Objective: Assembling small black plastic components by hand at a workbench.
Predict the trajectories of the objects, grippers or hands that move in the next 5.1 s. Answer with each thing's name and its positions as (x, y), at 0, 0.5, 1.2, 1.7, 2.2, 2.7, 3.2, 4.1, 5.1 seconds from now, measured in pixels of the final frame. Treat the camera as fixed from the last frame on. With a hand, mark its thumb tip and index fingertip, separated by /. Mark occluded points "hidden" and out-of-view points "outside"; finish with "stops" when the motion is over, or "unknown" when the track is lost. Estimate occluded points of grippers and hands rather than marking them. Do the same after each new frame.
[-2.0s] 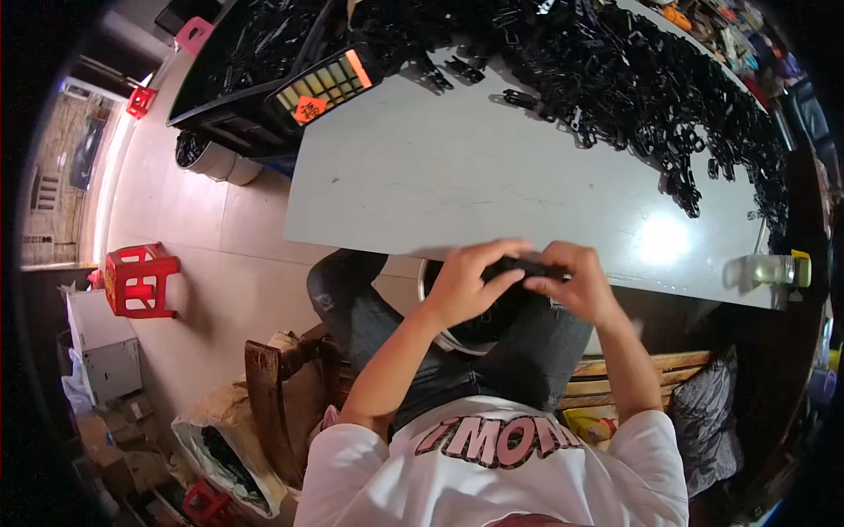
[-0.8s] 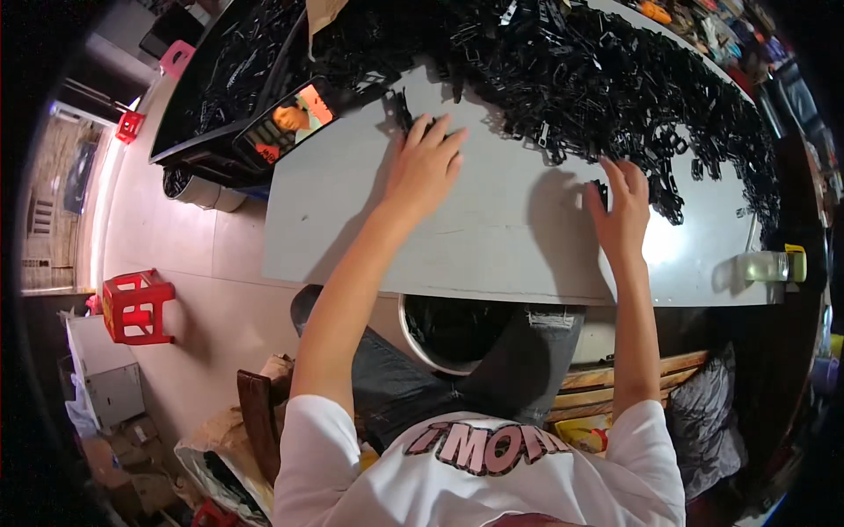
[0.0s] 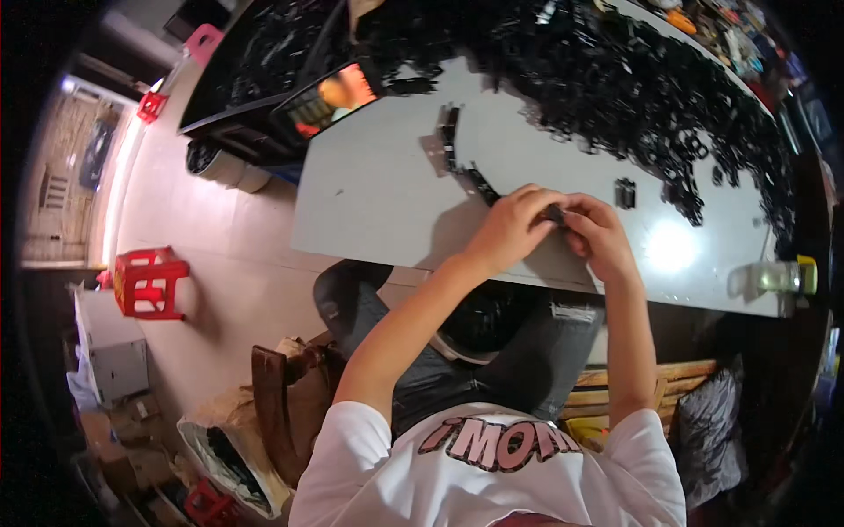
long black plastic clip body: (483, 186) (472, 179) (498, 229) (513, 234) (508, 230) (514, 234) (458, 222) (451, 200) hidden
long black plastic clip body: (450, 155) (450, 155) (450, 155) (450, 155) (450, 155) (450, 155) (450, 155) (460, 186) (487, 223)
small black plastic frame: (626, 192) (623, 194) (599, 222) (554, 220) (540, 236) hidden hidden hidden hidden
small black buckle insert: (555, 213) (552, 219) (552, 219) (551, 220) (532, 233) hidden hidden hidden hidden
small black buckle insert: hidden hidden hidden hidden hidden hidden hidden (572, 142) (566, 210)
left hand: (549, 224)/(562, 198) (522, 224)/(530, 200) (493, 240)/(490, 220) (508, 242)/(506, 221) (511, 241)/(513, 218) (513, 236)/(516, 213) (462, 204)/(467, 200) (467, 194)/(461, 171) (488, 221)/(488, 204)
right hand: (563, 212)/(552, 204) (624, 194)/(629, 180) (595, 228)/(600, 210) (557, 229)/(556, 209) (538, 244)/(533, 220) (523, 253)/(522, 224) (577, 167)/(582, 167) (569, 146)/(580, 135) (597, 186)/(596, 162)

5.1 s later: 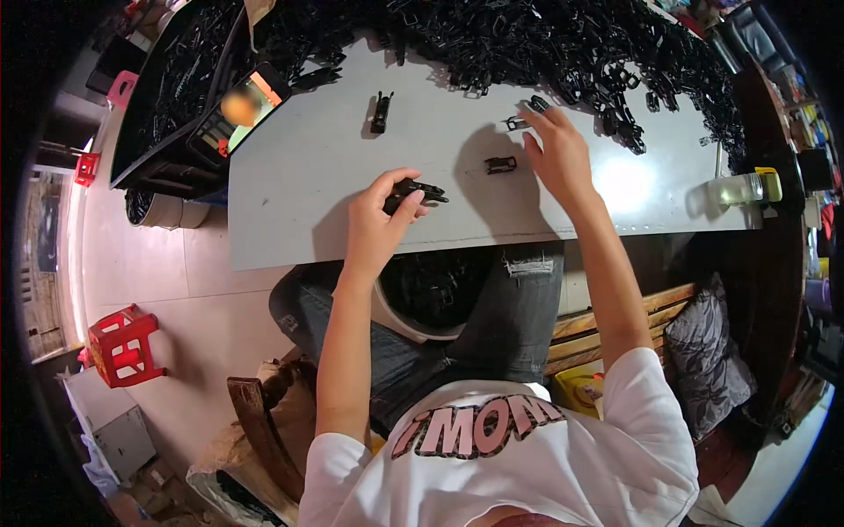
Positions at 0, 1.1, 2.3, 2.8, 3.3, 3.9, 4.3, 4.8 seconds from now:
long black plastic clip body: (417, 194) (427, 194) (423, 195) (426, 195) (421, 200) (404, 195) (360, 159) hidden
long black plastic clip body: (381, 113) (381, 113) (381, 113) (381, 113) (381, 113) (381, 113) (381, 113) (397, 131)
small black buckle insert: (500, 165) (500, 165) (458, 189) (460, 188) hidden hidden hidden hidden
small black plastic frame: (537, 105) (574, 157) (468, 191) (471, 191) hidden hidden hidden hidden
small black buckle insert: (516, 123) (520, 123) (520, 123) (520, 123) (520, 123) (507, 142) (498, 155) (509, 174)
left hand: (419, 192)/(417, 175) (432, 197)/(428, 180) (437, 202)/(432, 177) (435, 202)/(433, 174) (434, 203)/(434, 174) (398, 182)/(407, 186) (375, 152)/(365, 135) (390, 148)/(384, 132)
right hand: (528, 134)/(522, 111) (573, 164)/(568, 144) (467, 200)/(454, 176) (467, 199)/(452, 176) (453, 210)/(439, 187) (496, 151)/(482, 136) (511, 162)/(503, 150) (612, 123)/(620, 115)

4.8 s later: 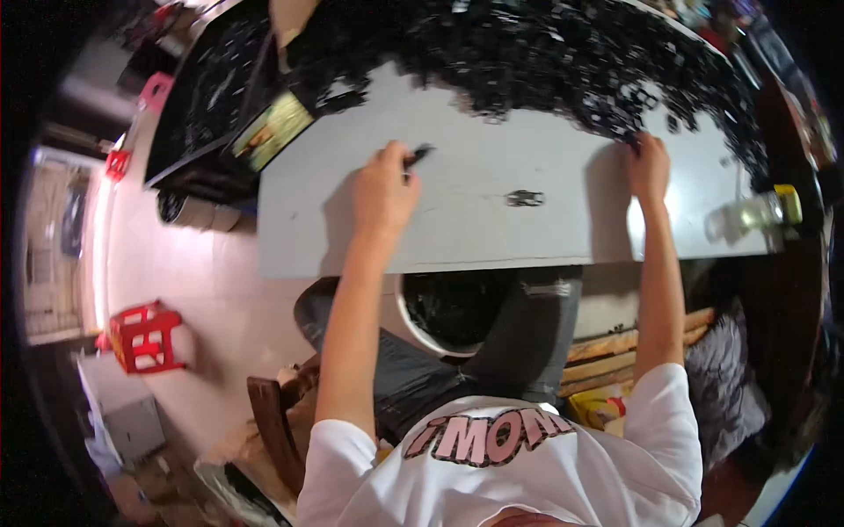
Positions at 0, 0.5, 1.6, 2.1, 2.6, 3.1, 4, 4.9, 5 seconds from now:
long black plastic clip body: (415, 157) (460, 217) (448, 219) (445, 225) (470, 293) hidden hidden hidden hidden
small black buckle insert: (525, 199) (525, 199) (483, 214) hidden hidden hidden hidden hidden hidden
small black plastic frame: (634, 142) (598, 178) (493, 216) hidden hidden hidden hidden hidden hidden
small black buckle insert: hidden hidden hidden hidden hidden (528, 120) (533, 219) (535, 210) (534, 211)
small black plastic frame: hidden hidden hidden hidden hidden hidden (641, 172) (546, 212) (544, 213)
small black plastic frame: hidden hidden hidden hidden hidden hidden (663, 167) (613, 170) (613, 170)
left hand: (411, 171)/(405, 155) (450, 223)/(452, 205) (445, 217)/(447, 217) (453, 226)/(441, 200) (472, 298)/(468, 283) (430, 194)/(436, 168) (430, 195)/(441, 163) (458, 233)/(455, 209) (460, 236)/(457, 214)
right hand: (629, 145)/(637, 137) (610, 187)/(603, 163) (492, 226)/(485, 204) (468, 237)/(465, 212) (499, 214)/(501, 205) (524, 123)/(535, 123) (637, 177)/(646, 167) (552, 224)/(547, 202) (550, 223)/(545, 202)

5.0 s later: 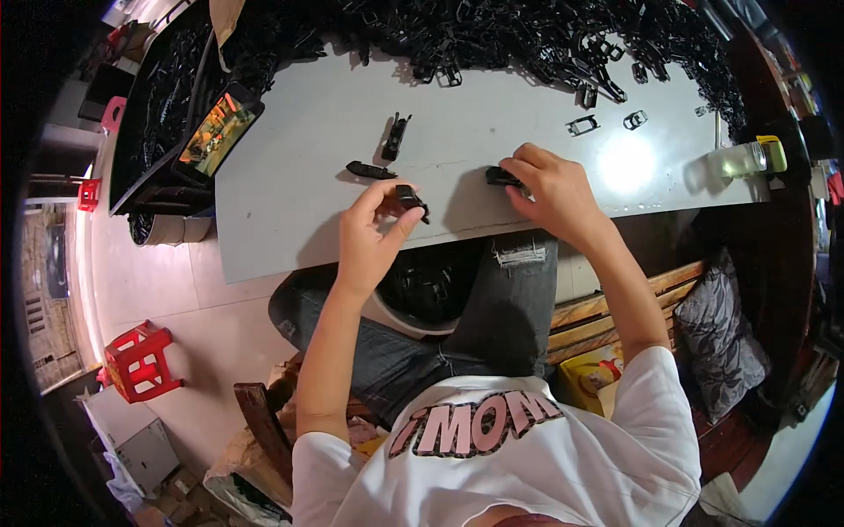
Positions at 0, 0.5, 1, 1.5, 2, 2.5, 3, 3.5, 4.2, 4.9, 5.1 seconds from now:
long black plastic clip body: (410, 200) (428, 207) (423, 207) (431, 229) (334, 208) (353, 195) hidden hidden hidden hidden hidden
long black plastic clip body: (371, 171) (371, 171) (371, 171) (371, 171) (371, 171) (371, 176) (372, 192) (402, 200) (407, 196) (400, 197) (384, 198)
small black buckle insert: (497, 175) (461, 196) hidden hidden hidden hidden hidden hidden hidden hidden hidden
small black plastic frame: (508, 177) (469, 198) hidden hidden hidden hidden hidden hidden hidden hidden hidden
small black plastic frame: (582, 125) (582, 125) (582, 125) (582, 125) (582, 125) (582, 125) (564, 137) (558, 136) (492, 160) (432, 193) hidden
small black buckle insert: hidden hidden hidden hidden hidden (487, 139) (484, 153) (484, 153) (482, 158) (420, 194) hidden
left hand: (417, 210)/(411, 188) (425, 217)/(423, 197) (433, 211)/(428, 185) (423, 227)/(426, 209) (344, 196)/(339, 169) (364, 187)/(358, 168) (371, 200)/(370, 181) (405, 208)/(402, 185) (405, 207)/(404, 185) (409, 210)/(408, 180) (400, 203)/(399, 181)
right hand: (515, 187)/(508, 165) (475, 206)/(469, 184) (452, 220)/(447, 196) (451, 236)/(456, 227) (496, 95)/(494, 79) (500, 130)/(498, 129) (573, 140)/(565, 128) (563, 130)/(575, 125) (492, 171)/(490, 151) (442, 206)/(428, 185) (420, 212)/(405, 186)

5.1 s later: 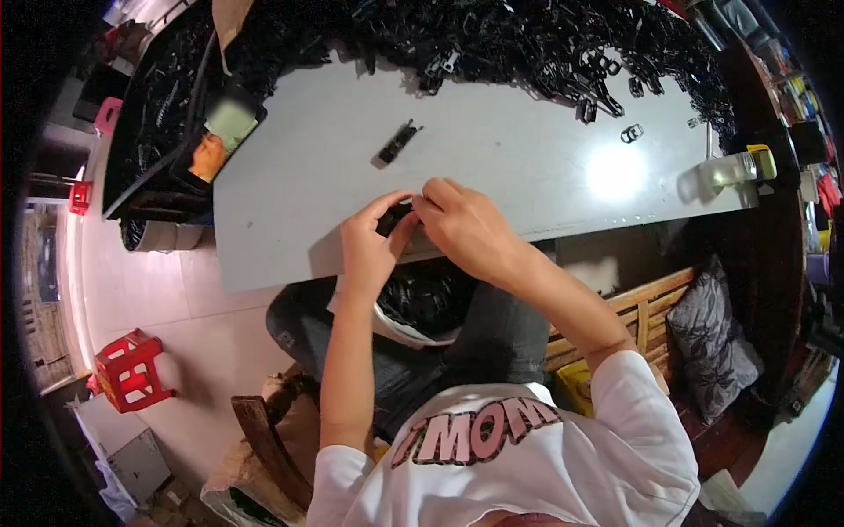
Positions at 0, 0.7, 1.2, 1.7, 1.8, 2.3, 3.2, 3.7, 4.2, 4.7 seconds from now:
long black plastic clip body: (398, 213) (427, 217) (424, 213) (370, 202) (363, 184) hidden hidden hidden hidden hidden
long black plastic clip body: (398, 142) (398, 142) (398, 142) (398, 142) (398, 142) (406, 179) (404, 198) stops
small black buckle insert: hidden hidden hidden hidden hidden (577, 123) (564, 127) (518, 178) stops
small black plastic frame: hidden hidden hidden hidden hidden hidden hidden (578, 124) (580, 122) (548, 155)
left hand: (412, 218)/(410, 196) (434, 216)/(435, 192) (410, 212)/(415, 194) (372, 179)/(366, 172) (374, 174)/(361, 151) (389, 201)/(379, 185) (394, 212)/(384, 196) stops
right hand: (432, 227)/(419, 202) (452, 222)/(462, 216) (431, 221)/(434, 225) (553, 103)/(562, 87) (535, 112)/(540, 92) (581, 101)/(586, 89) (569, 114)/(568, 133) (544, 175)/(540, 157) (562, 120)/(583, 118) (558, 156)/(568, 148)

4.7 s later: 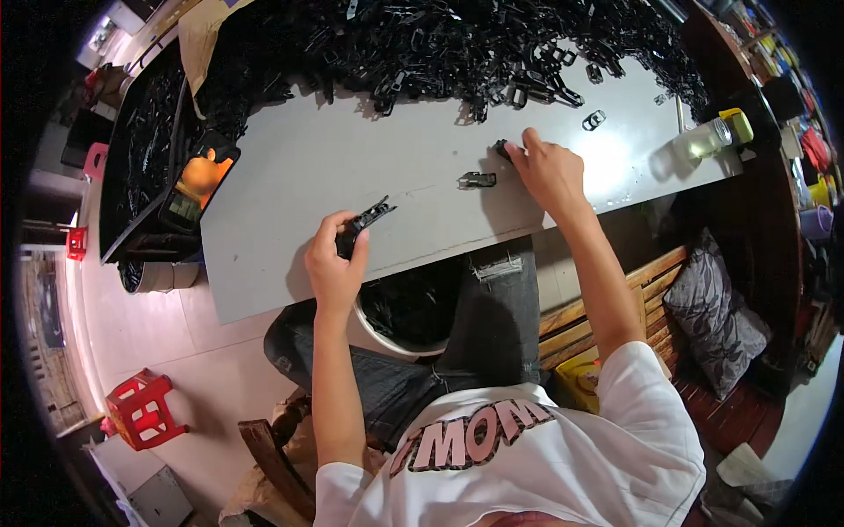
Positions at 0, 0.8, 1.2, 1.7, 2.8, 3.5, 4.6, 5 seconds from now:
small black buckle insert: (477, 180) (475, 184) (404, 209) hidden hidden hidden hidden hidden
small black plastic frame: (504, 150) (478, 186) (402, 212) (398, 216) hidden hidden hidden hidden
handful of black plastic parts: hidden hidden hidden hidden hidden (325, 58) (350, 176) (352, 177)
left hand: (362, 233)/(350, 217) (367, 232)/(355, 215) (379, 229)/(364, 218) (375, 208)/(362, 226) (420, 291)/(410, 269) (362, 70)/(352, 45) (353, 194)/(344, 169) (259, 270)/(247, 250)
right hand: (516, 149)/(525, 140) (479, 194)/(477, 173) (415, 221)/(400, 201) (412, 223)/(396, 202) (457, 256)/(457, 243) (478, 187)/(479, 186) (441, 290)/(441, 285) (409, 302)/(392, 278)

